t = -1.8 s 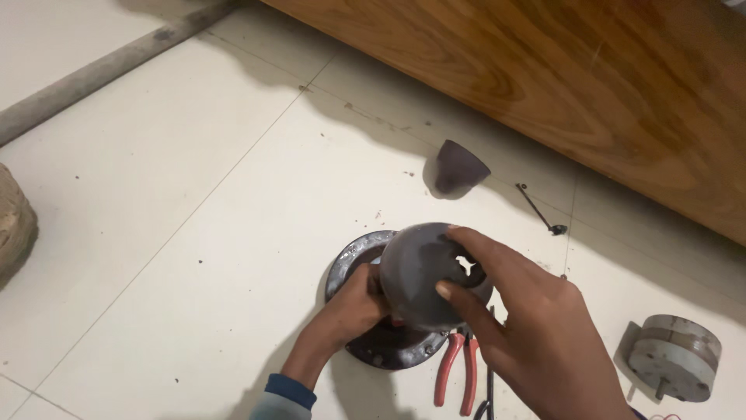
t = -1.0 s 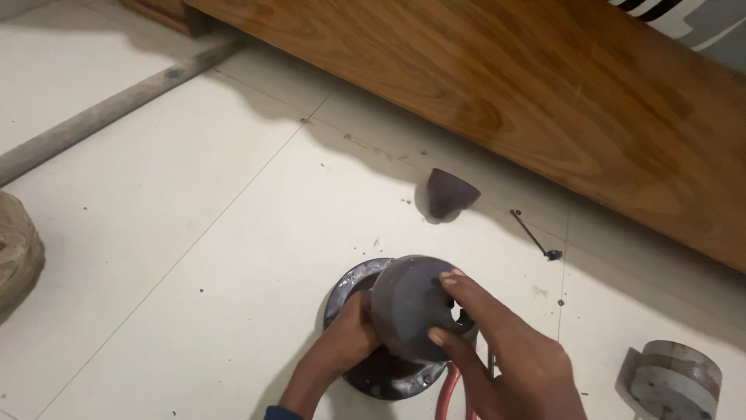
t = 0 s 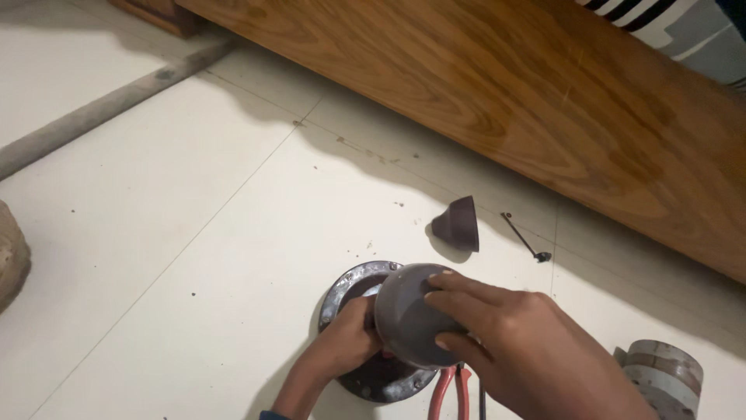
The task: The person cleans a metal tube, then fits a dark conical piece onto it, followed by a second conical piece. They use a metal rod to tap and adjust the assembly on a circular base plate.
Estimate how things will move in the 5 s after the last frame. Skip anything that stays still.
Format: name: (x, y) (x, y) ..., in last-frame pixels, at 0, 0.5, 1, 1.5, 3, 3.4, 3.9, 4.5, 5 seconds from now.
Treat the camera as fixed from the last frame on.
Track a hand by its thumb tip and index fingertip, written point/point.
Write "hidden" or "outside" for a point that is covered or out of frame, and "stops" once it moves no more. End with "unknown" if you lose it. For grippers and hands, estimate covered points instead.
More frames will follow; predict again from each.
dark grey conical cup: (422, 315) (417, 313) (430, 333) (397, 305) (509, 278) stops
dark maroon conical cup: (458, 225) (458, 225) (458, 225) (458, 225) (456, 214) (524, 235) (518, 255) (472, 272) (439, 286)
left hand: (396, 335)/(406, 326) (398, 328)/(406, 313) (401, 328)/(405, 310) (396, 327)/(402, 303) (432, 330)/(431, 307) (428, 317)/(418, 282) (461, 318)/(442, 252) (433, 269)/(440, 275) (400, 282)/(407, 292)
right hand: (447, 345)/(441, 307) (434, 331)/(436, 288) (440, 311)/(444, 282) (433, 316)/(439, 284) (462, 223)/(473, 221) (592, 251)/(558, 221) (584, 284)/(549, 250) (526, 278)/(499, 258) (502, 301)/(504, 261)

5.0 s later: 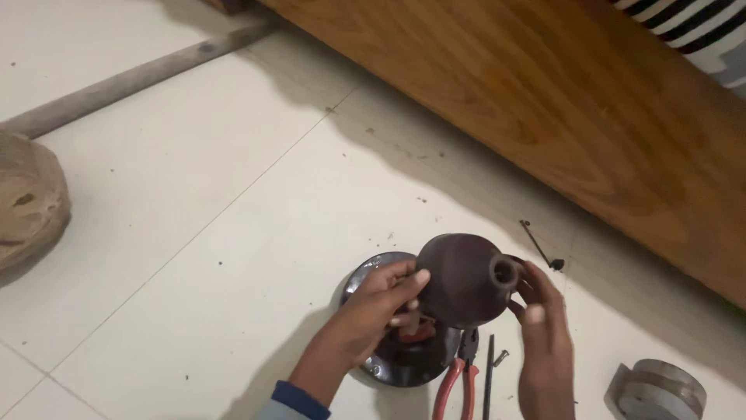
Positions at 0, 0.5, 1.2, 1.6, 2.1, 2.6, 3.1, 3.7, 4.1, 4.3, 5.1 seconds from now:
dark maroon conical cup: (465, 280) (459, 285) (464, 287) (462, 286) (467, 277) (599, 404) outside (533, 368) (539, 335) (504, 319) (460, 303)
brass-coloured metal tube: hidden hidden hidden hidden hidden (458, 292) (445, 296) (443, 300) (457, 302) hidden hidden
left hand: (423, 274)/(427, 285) (407, 287)/(425, 278) (425, 325)/(428, 313) (425, 322)/(428, 310) (417, 321)/(418, 312) (448, 314)/(444, 285) (443, 315)/(438, 288) (454, 315)/(453, 281) (469, 315)/(461, 288) (458, 323)/(456, 306) (429, 325)/(431, 310)
right hand: (521, 303)/(524, 266) (473, 302)/(500, 260) (482, 296)/(506, 267) (482, 294)/(504, 271) (488, 299)/(518, 277) (576, 359)/(562, 335) (560, 382)/(532, 355) (555, 382)/(517, 349) (600, 351)/(573, 312) (557, 336)/(561, 294) (475, 315)/(507, 278)

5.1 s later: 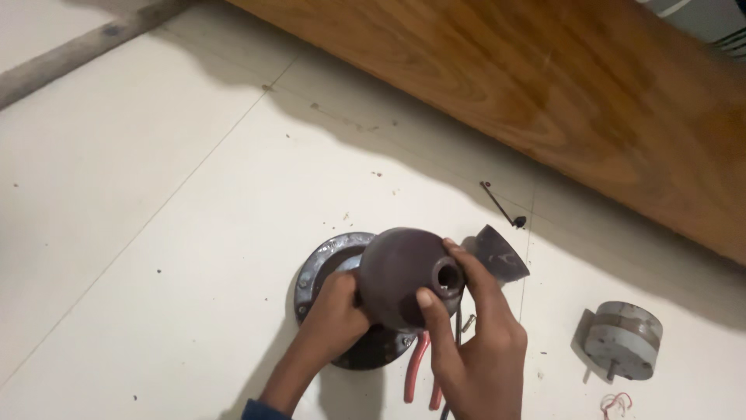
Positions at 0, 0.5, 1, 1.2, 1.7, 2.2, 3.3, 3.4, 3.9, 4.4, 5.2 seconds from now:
dark maroon conical cup: (409, 279) (403, 285) (398, 286) (394, 284) (396, 286) (406, 285) (396, 291) (400, 292) (404, 286) (406, 306) (402, 303)
left hand: (389, 303)/(391, 287) (380, 303)/(381, 287) (375, 307)/(372, 285) (357, 309)/(358, 278) (365, 309)/(366, 291) (366, 249)/(384, 262) (374, 294)/(354, 246) (367, 286)/(354, 246) (374, 285)/(359, 248) (361, 276)/(371, 278) (358, 272)/(363, 274)
right hand: (424, 290)/(454, 246) (424, 289)/(451, 251) (414, 292)/(445, 253) (404, 295)/(441, 253) (399, 299)/(442, 259) (394, 309)/(438, 271) (380, 324)/(418, 286) (377, 328)/(427, 286) (378, 317)/(432, 271) (443, 326)/(439, 300) (432, 333)/(433, 298)

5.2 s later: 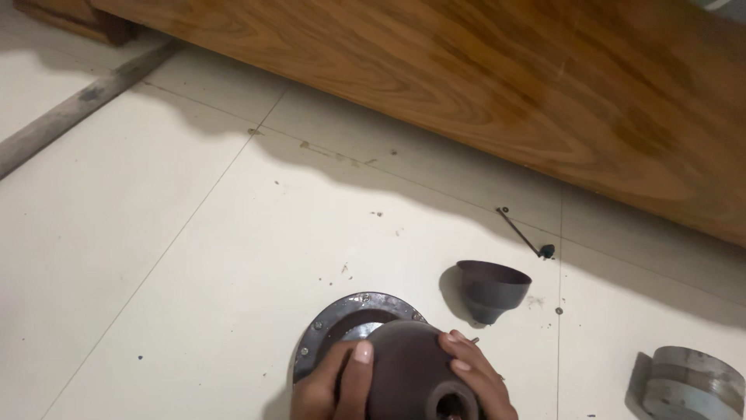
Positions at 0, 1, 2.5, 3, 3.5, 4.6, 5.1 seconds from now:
dark maroon conical cup: (416, 375) (417, 378) (413, 396) (404, 398) (397, 386) (392, 388) (374, 381)
left hand: (361, 345)/(369, 343) (369, 356)/(371, 353) (402, 376)/(373, 347) (389, 369)/(361, 346) (368, 359)/(361, 348) (333, 337)/(312, 323) (344, 338)/(317, 328)
right hand: (454, 407)/(454, 360) (466, 398)/(460, 368) (455, 405)/(449, 354) (474, 393)/(439, 364) (455, 371)/(422, 351) (396, 396)/(409, 355) (392, 389)/(402, 351)

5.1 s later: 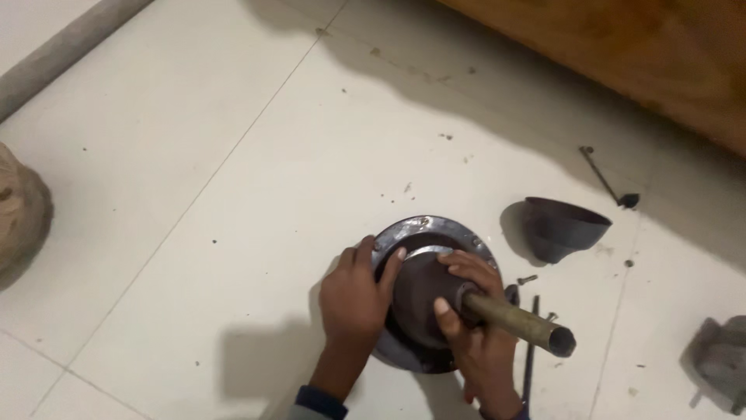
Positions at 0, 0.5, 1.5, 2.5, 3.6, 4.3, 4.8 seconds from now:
dark maroon conical cup: (431, 296) (459, 307) (466, 300) (443, 296) (459, 290) (462, 294) (458, 296)
brass-coloured metal tube: (519, 323) (519, 323) (519, 323) (523, 305) (525, 302) (536, 302) (526, 309)
left hand: (398, 254)/(370, 242) (402, 252)/(373, 243) (387, 245)/(371, 259) (389, 248)/(373, 266) (394, 249)/(380, 265) stops
right hand: (449, 307)/(466, 272) (462, 305)/(478, 269) (485, 294)/(500, 271) (470, 289)/(493, 263) (456, 291)/(487, 250) (459, 288)/(482, 255) (455, 290)/(481, 258)

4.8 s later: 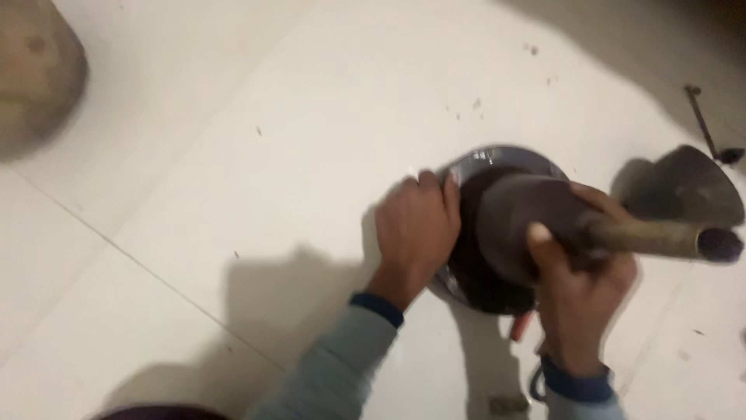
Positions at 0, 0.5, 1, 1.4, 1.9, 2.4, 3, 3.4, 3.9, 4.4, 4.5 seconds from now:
dark maroon conical cup: (532, 229) (521, 226) (507, 219) (523, 220) (523, 221) (521, 216) (517, 219) (512, 222) (506, 218) (516, 217) (516, 217)
brass-coloured metal tube: (659, 238) (628, 215) (614, 208) (617, 210) (619, 215) (605, 212) (604, 214) (609, 207) (601, 199) (623, 197) (623, 197)
left hand: (454, 174)/(433, 192) (443, 180)/(423, 198) (440, 179)/(419, 195) (439, 179)/(416, 196) (437, 179)/(415, 198) (437, 180)/(414, 197) (438, 179)/(417, 196) (437, 181)/(416, 197) (437, 181)/(417, 199) (434, 177)/(414, 197) (432, 176)/(413, 196)
right hand: (531, 221)/(570, 189) (519, 225)/(557, 193) (519, 216)/(559, 181) (516, 216)/(562, 178) (516, 214)/(557, 178) (519, 217)/(554, 178) (517, 217)/(553, 178) (512, 220)/(548, 184) (532, 225)/(557, 172) (600, 278)/(581, 243) (607, 237)/(577, 189)

